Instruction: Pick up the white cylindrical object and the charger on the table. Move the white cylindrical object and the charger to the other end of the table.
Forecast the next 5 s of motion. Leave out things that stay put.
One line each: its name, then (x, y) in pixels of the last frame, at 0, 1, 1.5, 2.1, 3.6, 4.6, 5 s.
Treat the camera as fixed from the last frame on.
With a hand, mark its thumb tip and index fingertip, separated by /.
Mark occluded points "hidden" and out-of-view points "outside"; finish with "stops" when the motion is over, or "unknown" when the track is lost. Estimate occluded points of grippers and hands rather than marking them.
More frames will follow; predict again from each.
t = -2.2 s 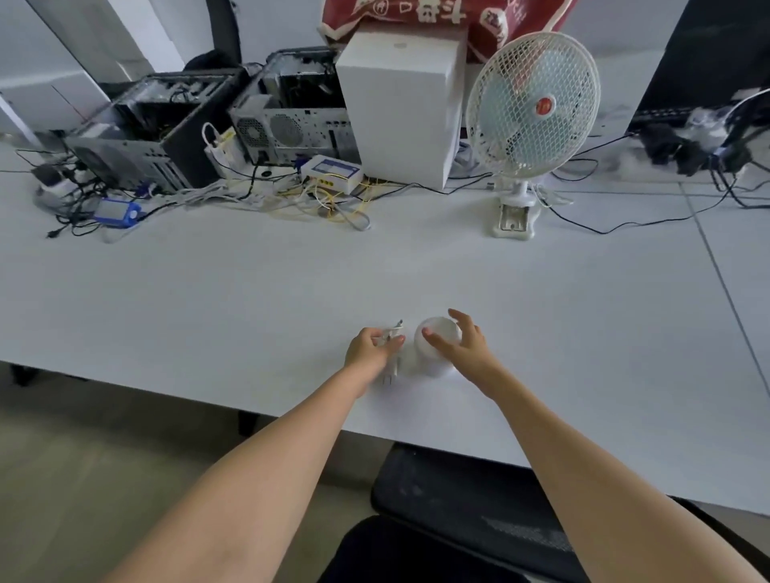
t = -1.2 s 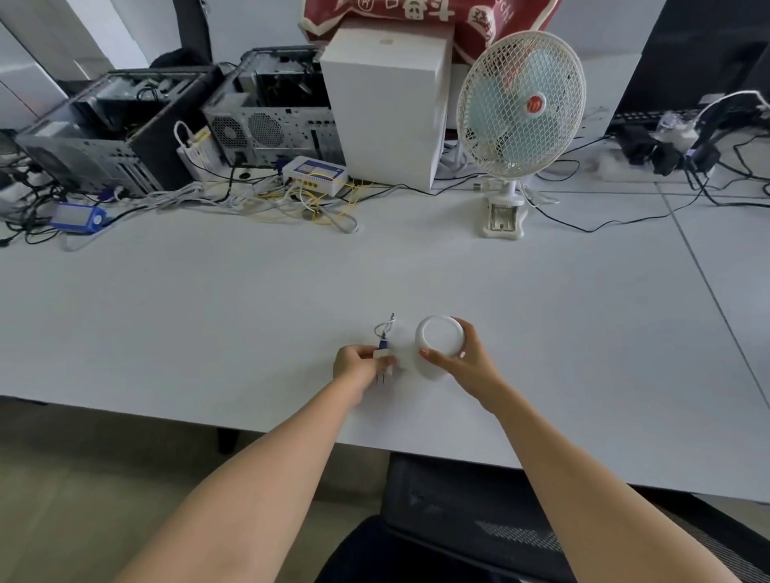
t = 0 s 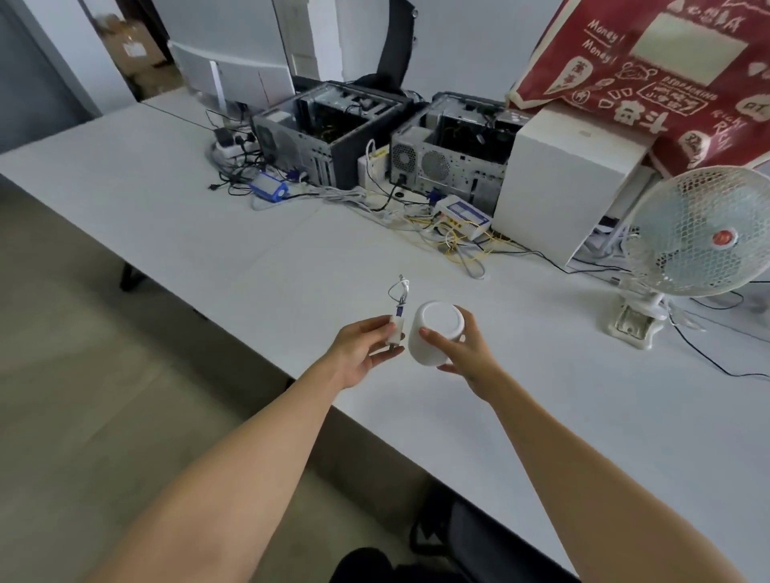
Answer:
white cylindrical humidifier: (436, 333) (207, 318) (122, 306) (67, 230) outside outside outside
white charger with cable: (396, 323) (166, 321) (86, 317) (32, 241) outside outside outside
left hand: (396, 327)/(400, 322) (170, 325)/(180, 317) (93, 320)/(98, 311) (39, 246)/(43, 241) outside outside outside
right hand: (423, 328)/(444, 307) (194, 316)/(217, 287) (104, 304)/(129, 276) (52, 232)/(74, 211) outside/(22, 163) outside outside

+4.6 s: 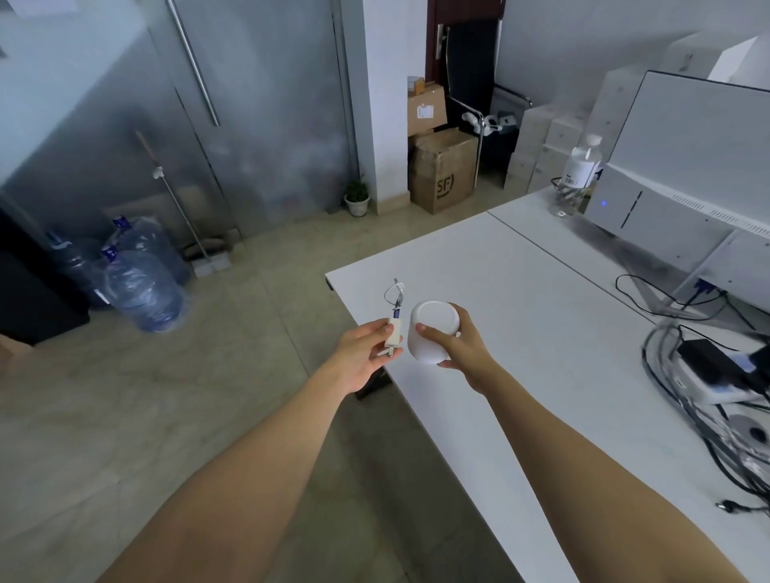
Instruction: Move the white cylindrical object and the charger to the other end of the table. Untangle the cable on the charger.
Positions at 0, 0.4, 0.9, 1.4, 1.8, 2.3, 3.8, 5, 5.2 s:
white cylindrical humidifier: (433, 332) (411, 304) (366, 257) (348, 242) (353, 235) (369, 233) (376, 258) stops
white charger with cable: (395, 326) (381, 300) (340, 255) (327, 240) (336, 236) (353, 233) (363, 249) (364, 217) (361, 220)
left hand: (392, 328)/(397, 323) (380, 299)/(384, 296) (339, 255)/(342, 253) (326, 242)/(330, 239) (334, 236)/(339, 236) (351, 233)/(357, 233) (362, 251)/(365, 248) (373, 209)/(377, 215) (374, 197)/(380, 210)
right hand: (420, 327)/(441, 305) (401, 300)/(420, 283) (359, 252)/(382, 244) (344, 238)/(367, 233) (350, 232)/(371, 229) (365, 231)/(387, 230) (372, 254)/(403, 259) (381, 202)/(386, 198) (380, 202)/(382, 197)

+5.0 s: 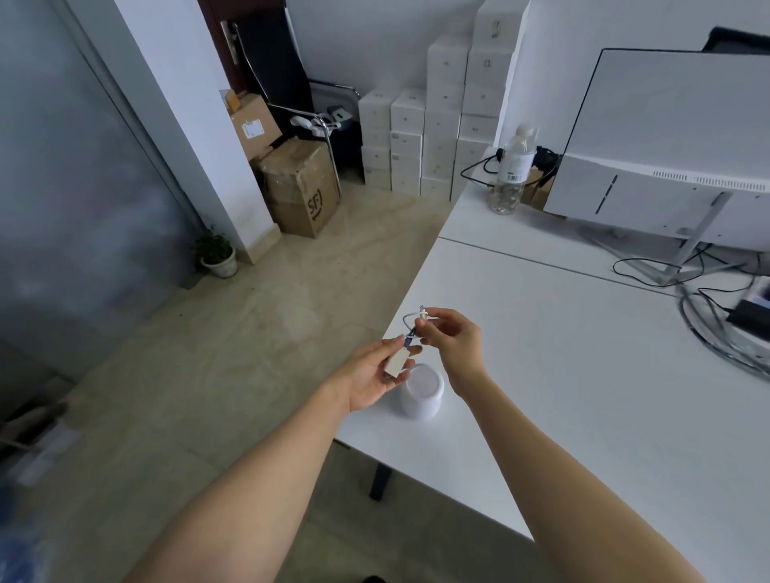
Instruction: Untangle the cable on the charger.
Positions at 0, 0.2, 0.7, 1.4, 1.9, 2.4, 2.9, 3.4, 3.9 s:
left hand: (405, 336)/(414, 341) (402, 321)/(412, 331) (402, 319)/(406, 331) (412, 317)/(418, 331) (418, 327)/(421, 336) (416, 325)/(424, 337) (410, 313)/(421, 337) (410, 306)/(417, 333) (405, 310)/(410, 333)
right hand: (417, 322)/(421, 314) (418, 324)/(420, 318) (418, 325)/(431, 309) (433, 325)/(445, 323) (441, 315)/(421, 325) (430, 325)/(420, 325) (417, 328)/(412, 335) (415, 324)/(411, 326) (405, 338)/(416, 313)

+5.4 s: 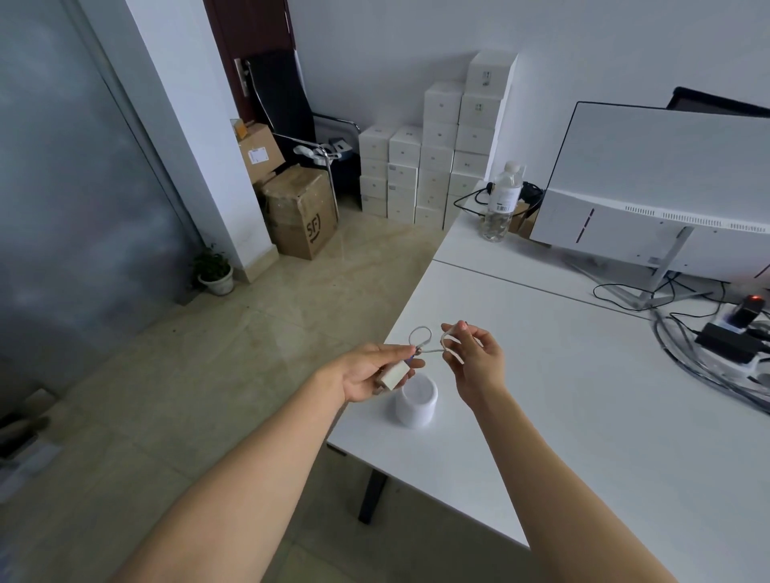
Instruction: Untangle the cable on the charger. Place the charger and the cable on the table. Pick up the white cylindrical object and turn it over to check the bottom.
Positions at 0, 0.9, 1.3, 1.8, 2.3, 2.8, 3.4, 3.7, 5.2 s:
white cylindrical humidifier: (416, 400) (416, 400) (416, 400) (416, 400) (416, 400) (416, 400) (416, 400) (416, 400) (431, 385)
white charger with cable: (398, 371) (381, 371) (378, 376) (383, 413) (382, 432) (384, 430) stops
left hand: (417, 349)/(421, 355) (385, 381)/(388, 363) (382, 385)/(380, 366) (385, 423)/(379, 400) (385, 445)/(382, 423) (387, 447)/(384, 425) (389, 445)/(391, 419) (397, 432)/(391, 407) (423, 357)/(419, 371)
right hand: (459, 321)/(462, 332) (476, 335)/(477, 339) (489, 364)/(485, 363) (489, 417)/(485, 417) (470, 434)/(472, 433) (462, 437)/(468, 438) (464, 437)/(469, 437) (467, 434)/(474, 436) (446, 374)/(444, 385)

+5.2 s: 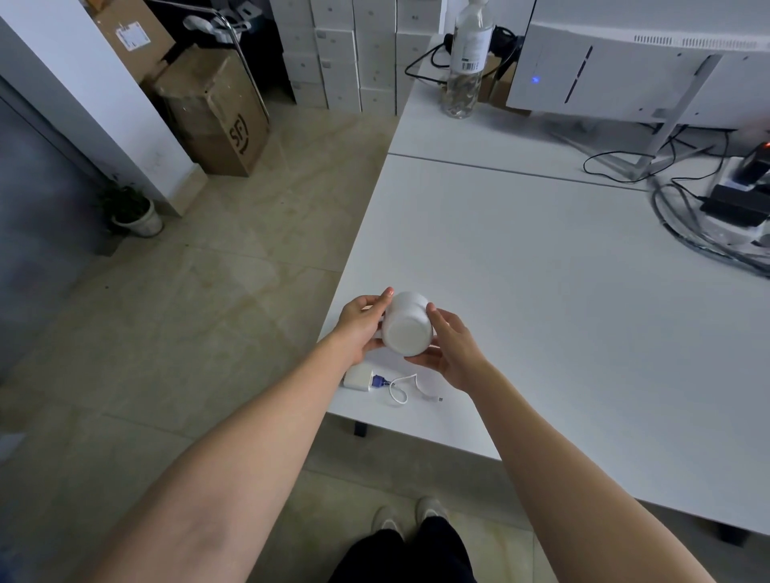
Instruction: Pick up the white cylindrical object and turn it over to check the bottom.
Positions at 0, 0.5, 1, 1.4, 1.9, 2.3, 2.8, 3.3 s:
left hand: (392, 288)/(390, 303) (411, 298)/(406, 304) (418, 324)/(409, 291) (403, 297)/(404, 293) (396, 306)/(397, 299) (397, 316)/(398, 307) (397, 317)/(396, 308) (396, 316)/(391, 306)
right hand: (424, 305)/(422, 314) (424, 314)/(425, 305) (442, 295)/(431, 301) (432, 311)/(431, 300) (428, 315)/(425, 301) (429, 315)/(427, 299) (430, 315)/(429, 299) (435, 314)/(433, 299)

